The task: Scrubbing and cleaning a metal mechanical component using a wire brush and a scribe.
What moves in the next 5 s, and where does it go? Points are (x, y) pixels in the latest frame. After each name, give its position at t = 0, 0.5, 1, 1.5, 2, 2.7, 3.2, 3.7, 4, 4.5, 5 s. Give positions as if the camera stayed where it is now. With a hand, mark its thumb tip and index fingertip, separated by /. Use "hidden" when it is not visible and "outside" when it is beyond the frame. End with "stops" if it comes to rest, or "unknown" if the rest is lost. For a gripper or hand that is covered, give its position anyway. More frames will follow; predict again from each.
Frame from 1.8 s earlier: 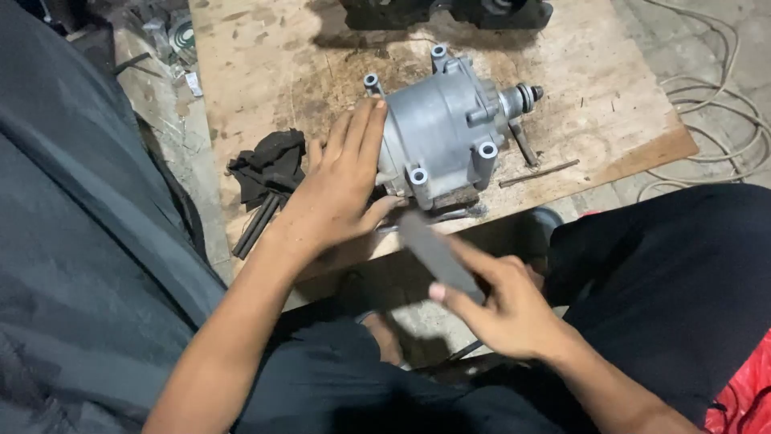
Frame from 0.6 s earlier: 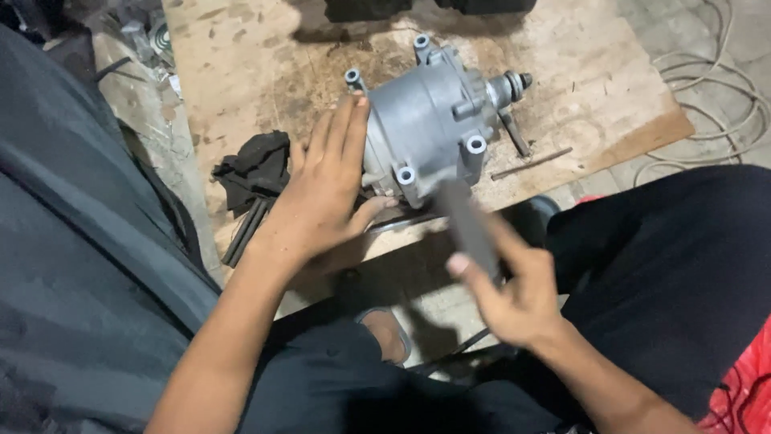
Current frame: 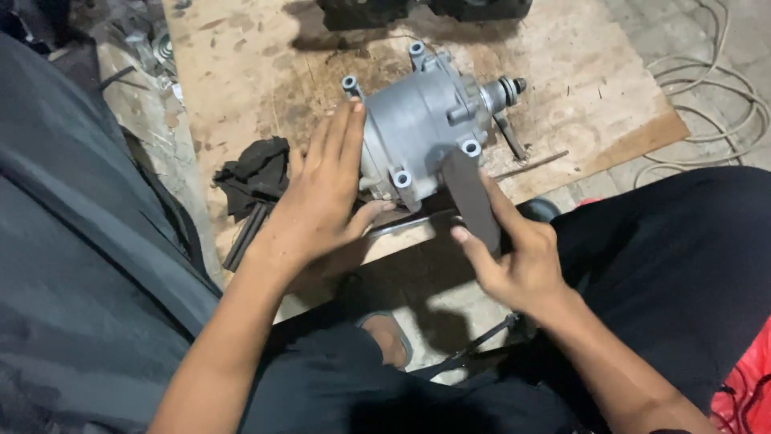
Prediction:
silver metal compressor housing: (419, 125) (418, 127) (418, 132) (420, 132) (411, 132) (418, 100) (419, 146) (416, 159) (418, 174) (416, 158) (410, 137)
large wooden wire brush: (473, 205) (490, 218) (516, 234) (571, 233) outside (375, 151) (388, 92) (378, 107) (372, 119) (352, 110) (346, 81)
left hand: (387, 204)/(360, 108) (386, 205)/(360, 111) (382, 205)/(362, 112) (390, 209)/(362, 111) (384, 200)/(338, 91) (370, 203)/(337, 100) (393, 214)/(340, 97) (387, 208)/(336, 98) (387, 206)/(333, 99) (387, 209)/(330, 97) (382, 210)/(319, 97)
right hand: (462, 233)/(485, 174) (489, 245)/(503, 186) (512, 262)/(521, 204) (553, 266)/(585, 209) outside (348, 236)/(345, 182) (370, 76)/(365, 49) (357, 97)/(394, 94) (351, 113)/(390, 115) (331, 97)/(371, 101) (325, 68)/(345, 73)

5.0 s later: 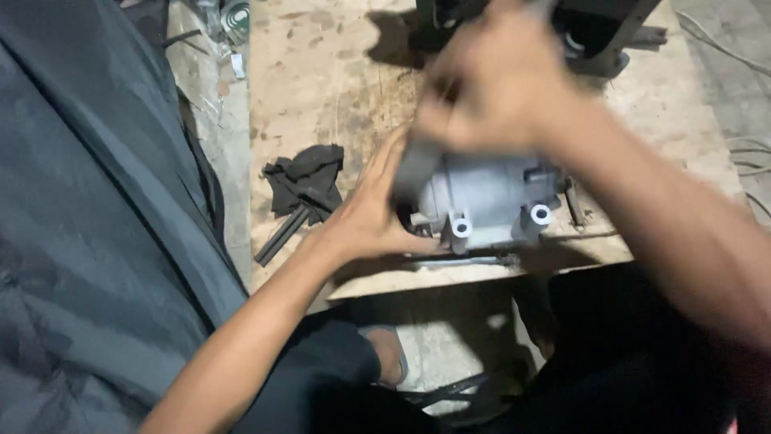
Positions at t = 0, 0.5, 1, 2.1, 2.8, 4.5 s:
silver metal compressor housing: (488, 187) (491, 237) (488, 191) (507, 184) (500, 186) (485, 186)
large wooden wire brush: (440, 121) (443, 191) (487, 134) (671, 60) (623, 54) (573, 90)
left hand: (440, 251)/(406, 128) (427, 224)/(416, 136) (445, 252)/(418, 128) (505, 220)/(443, 107) (519, 216)/(473, 113) unknown
right hand: (425, 105)/(439, 111) (406, 187)/(445, 200) (449, 126)/(484, 119) outside/(670, 31) (663, 16)/(678, 84) (621, 65)/(651, 113)

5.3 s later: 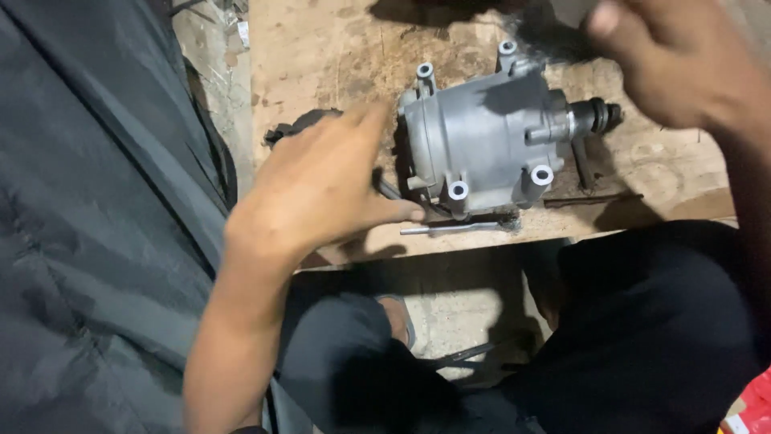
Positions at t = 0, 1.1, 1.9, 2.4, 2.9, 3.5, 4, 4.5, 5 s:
silver metal compressor housing: (479, 141) (478, 120) (508, 81) (525, 84) (524, 77) (503, 93) (459, 87) (460, 94) (451, 63)
large wooden wire brush: (566, 27) (545, 24) outside outside outside outside outside outside outside
left hand: (414, 219)/(380, 124) (417, 161)/(411, 53) (419, 94)/(424, 44) (425, 84)/(437, 68) (428, 82)/(439, 80) (411, 141)/(409, 128) (395, 132)/(386, 125) (396, 135)/(390, 118) (374, 63)/(377, 57)
right hand: (593, 18)/(585, 13) (543, 163)/outside (585, 67)/outside (608, 36)/outside (614, 8)/outside (561, 2)/outside outside outside outside

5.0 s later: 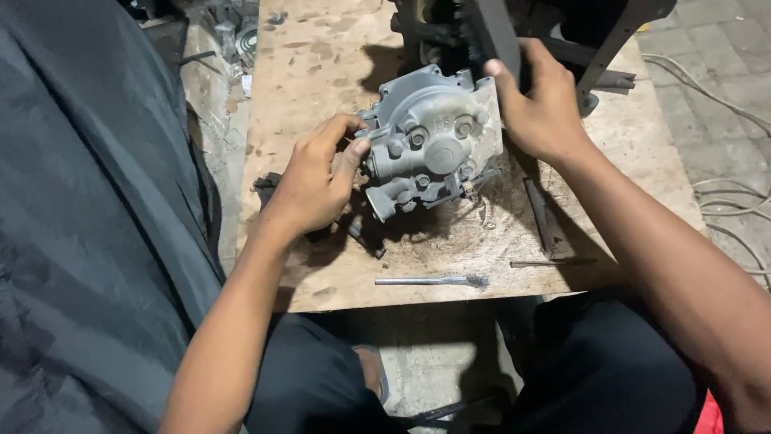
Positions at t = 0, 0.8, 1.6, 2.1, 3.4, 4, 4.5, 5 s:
silver metal compressor housing: (431, 142) (423, 139) (421, 148) (444, 157) (445, 155) (427, 136) (423, 133) (421, 133)
large wooden wire brush: (494, 36) (515, 53) (513, 137) (527, 147) (530, 144) (537, 141) (519, 145) (518, 139)
left hand: (364, 141)/(368, 134) (358, 143)/(367, 150) (361, 151)/(365, 162) (399, 180)/(396, 173) (394, 166)/(396, 152) (358, 130)/(363, 131) stops
right hand: (493, 62)/(501, 53) (541, 82)/(535, 70) (528, 91)/(544, 121) (530, 99)/(562, 134) (540, 87)/(563, 119) (547, 84)/(569, 119) (524, 93)/(542, 129) (536, 76)/(543, 105)

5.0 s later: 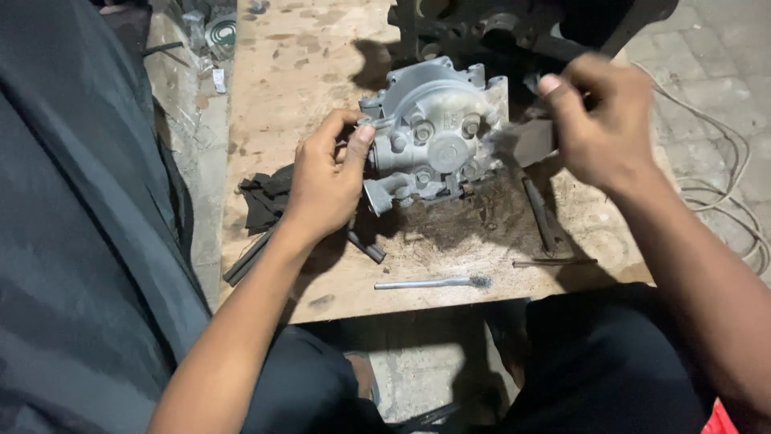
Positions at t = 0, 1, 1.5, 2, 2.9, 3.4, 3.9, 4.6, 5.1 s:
silver metal compressor housing: (437, 133) (431, 133) (444, 139) (455, 136) (437, 129) (451, 143) (461, 140) (462, 168) (451, 174)
large wooden wire brush: (532, 140) hidden hidden (535, 68) (463, 164) (500, 96) (573, 78) (512, 150) (513, 144)
left hand: (368, 126)/(373, 127) (363, 125)/(364, 136) (387, 141)/(385, 154) (390, 139)/(392, 145) (397, 143)/(395, 149) (392, 139)/(392, 143) (401, 145)/(398, 157) (403, 182)/(403, 166) (387, 198)/(384, 189)

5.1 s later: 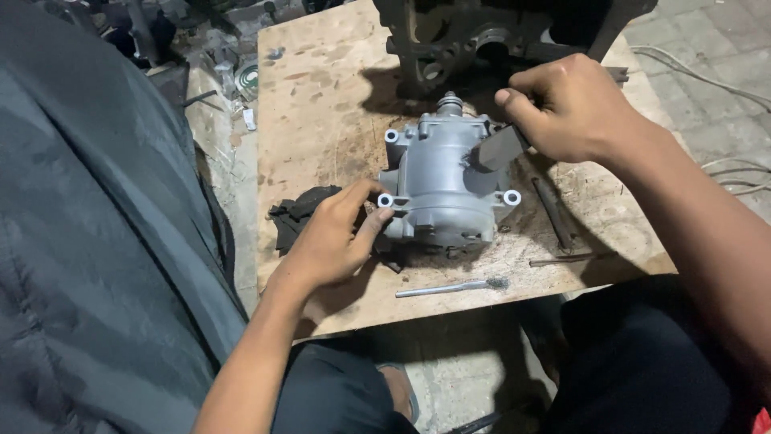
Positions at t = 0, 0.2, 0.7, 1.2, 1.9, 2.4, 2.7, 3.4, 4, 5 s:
silver metal compressor housing: (446, 181) (434, 179) (421, 179) (428, 177) (433, 175) (429, 177) (424, 177) (435, 184) (435, 176) (434, 182)
large wooden wire brush: (504, 147) (504, 149) (451, 218) (489, 199) (495, 193) (475, 217) (440, 251) (601, 99) (520, 153) (540, 160)
left hand: (388, 209)/(388, 201) (374, 211)/(380, 201) (372, 213)/(376, 204) (373, 211)/(376, 190) (374, 214)/(377, 194) (374, 213)/(374, 200) (371, 214)/(372, 203) (377, 213)/(379, 187) (428, 256)/(393, 147) (405, 246)/(386, 136)
right hand: (504, 96)/(546, 122) (502, 95)/(538, 124) (444, 179)/(470, 193) (507, 155)/(512, 157) (512, 164)/(521, 175) (488, 186)/(503, 195) (442, 230)/(451, 221) (647, 56)/(657, 83) (520, 120)/(510, 126) (522, 130)/(521, 132)

